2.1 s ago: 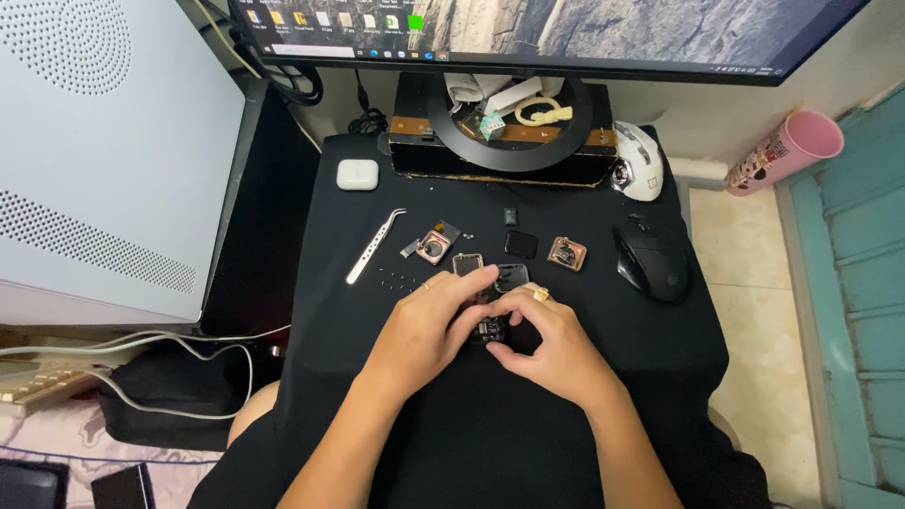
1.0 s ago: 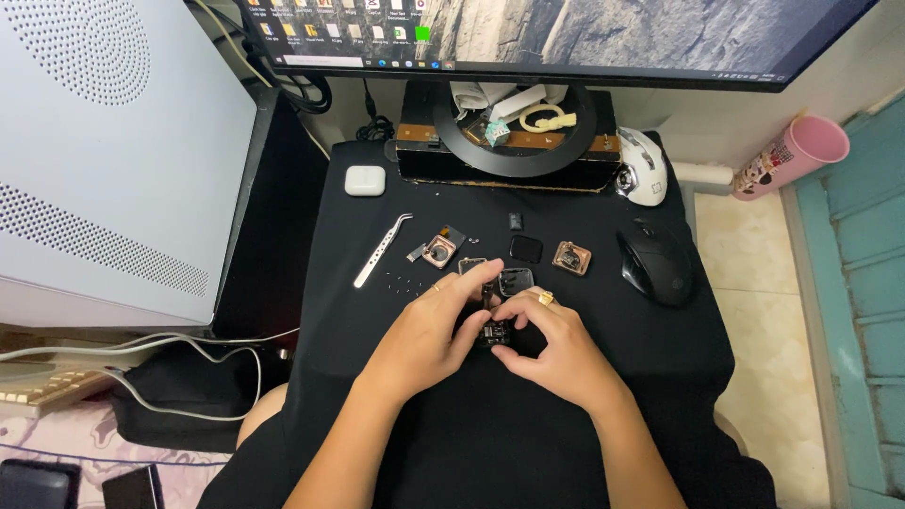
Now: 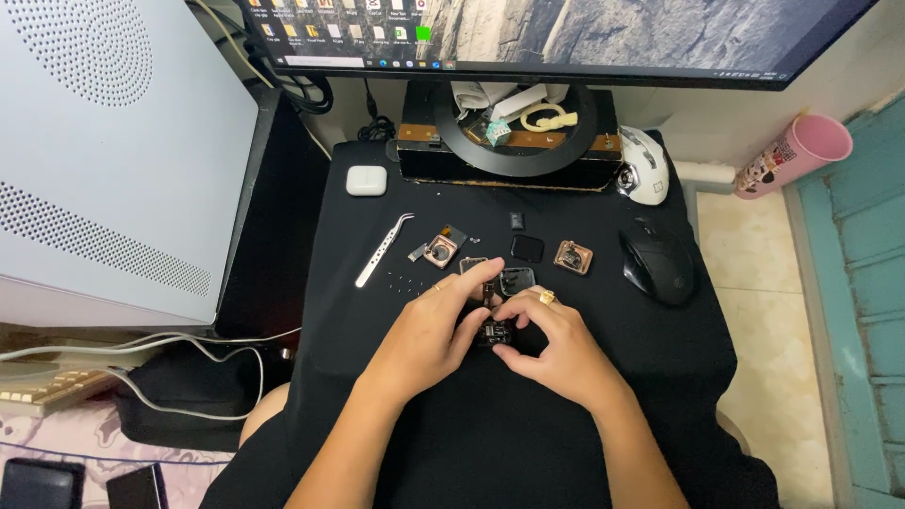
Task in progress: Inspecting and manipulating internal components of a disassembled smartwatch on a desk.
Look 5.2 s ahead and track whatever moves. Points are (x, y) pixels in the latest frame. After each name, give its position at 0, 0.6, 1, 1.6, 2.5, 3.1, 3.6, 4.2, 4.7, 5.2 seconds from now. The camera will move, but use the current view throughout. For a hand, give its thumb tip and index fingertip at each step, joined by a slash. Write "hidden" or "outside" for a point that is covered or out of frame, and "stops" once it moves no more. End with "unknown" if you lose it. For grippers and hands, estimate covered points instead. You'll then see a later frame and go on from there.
opened dark smartwatch body: (496, 332) (498, 332) (497, 332) (499, 333) (491, 335) (494, 351) (497, 347) (503, 346) stops
black precision screwdriver: (488, 296) (490, 295) (489, 296) (487, 296) (486, 302) (486, 309) (486, 315) hidden hidden hidden
left hand: (482, 313)/(495, 264) (486, 314)/(496, 267) (486, 315)/(497, 266) (489, 316)/(495, 266) (484, 313)/(500, 271) (490, 332)/(504, 297) (482, 331)/(495, 287) (488, 347)/(487, 311) (486, 354)/(487, 328) (495, 356)/(495, 326)
right hand: (502, 348)/(498, 322) (502, 348)/(498, 324) (502, 348)/(498, 324) (501, 349)/(499, 323) (497, 352)/(509, 337) (507, 360)/(510, 345) (488, 367)/(495, 336) (511, 363)/(510, 341) stops

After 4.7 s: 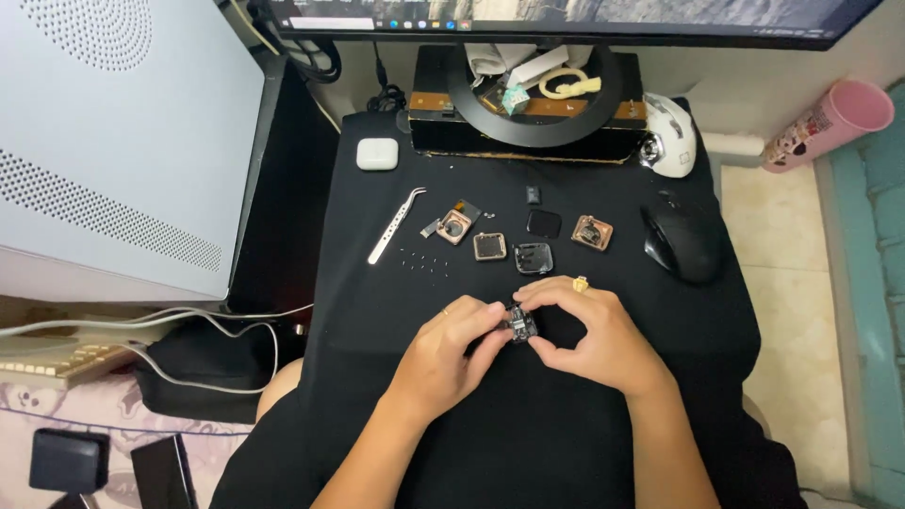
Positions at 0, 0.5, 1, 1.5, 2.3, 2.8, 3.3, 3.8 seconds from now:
left hand: (502, 332)/(503, 305) (511, 334)/(512, 303) (506, 331)/(509, 293) (511, 328)/(510, 298) (511, 325)/(507, 287) (507, 324)/(510, 283) (509, 324)/(508, 276) (506, 330)/(506, 289)

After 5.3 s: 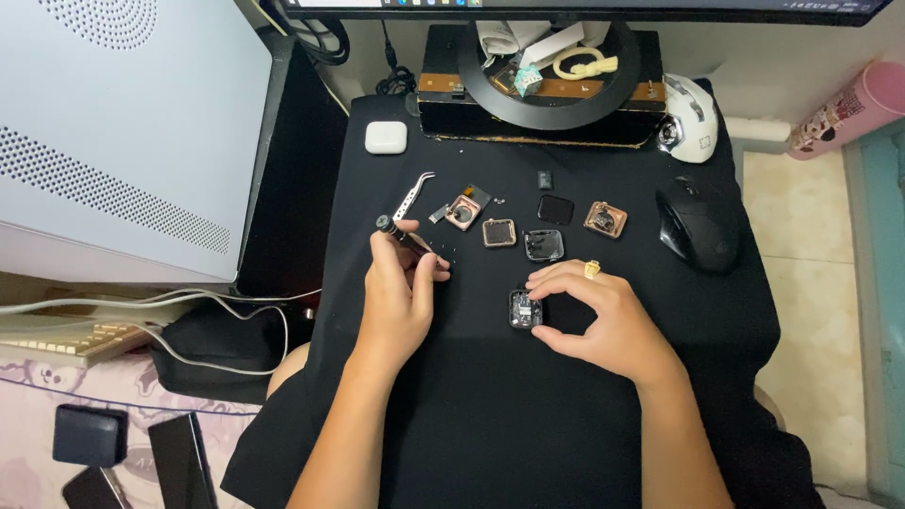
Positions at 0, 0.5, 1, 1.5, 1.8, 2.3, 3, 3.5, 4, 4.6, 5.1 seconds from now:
black precision screwdriver: (409, 242) (377, 240) (474, 276) (478, 282) (482, 283) hidden hidden hidden hidden hidden hidden
left hand: (427, 254)/(418, 226) (400, 244)/(378, 216) (483, 294)/(452, 232) (488, 299)/(464, 241) (492, 300)/(469, 245) (511, 311)/(531, 284) (516, 308)/(523, 292) (510, 311)/(525, 280) (504, 309)/(521, 281) (515, 306)/(519, 282) (506, 308)/(522, 276)
right hand: (535, 329)/(530, 299) (535, 326)/(527, 299) (515, 330)/(518, 289) (515, 319)/(514, 287) stops

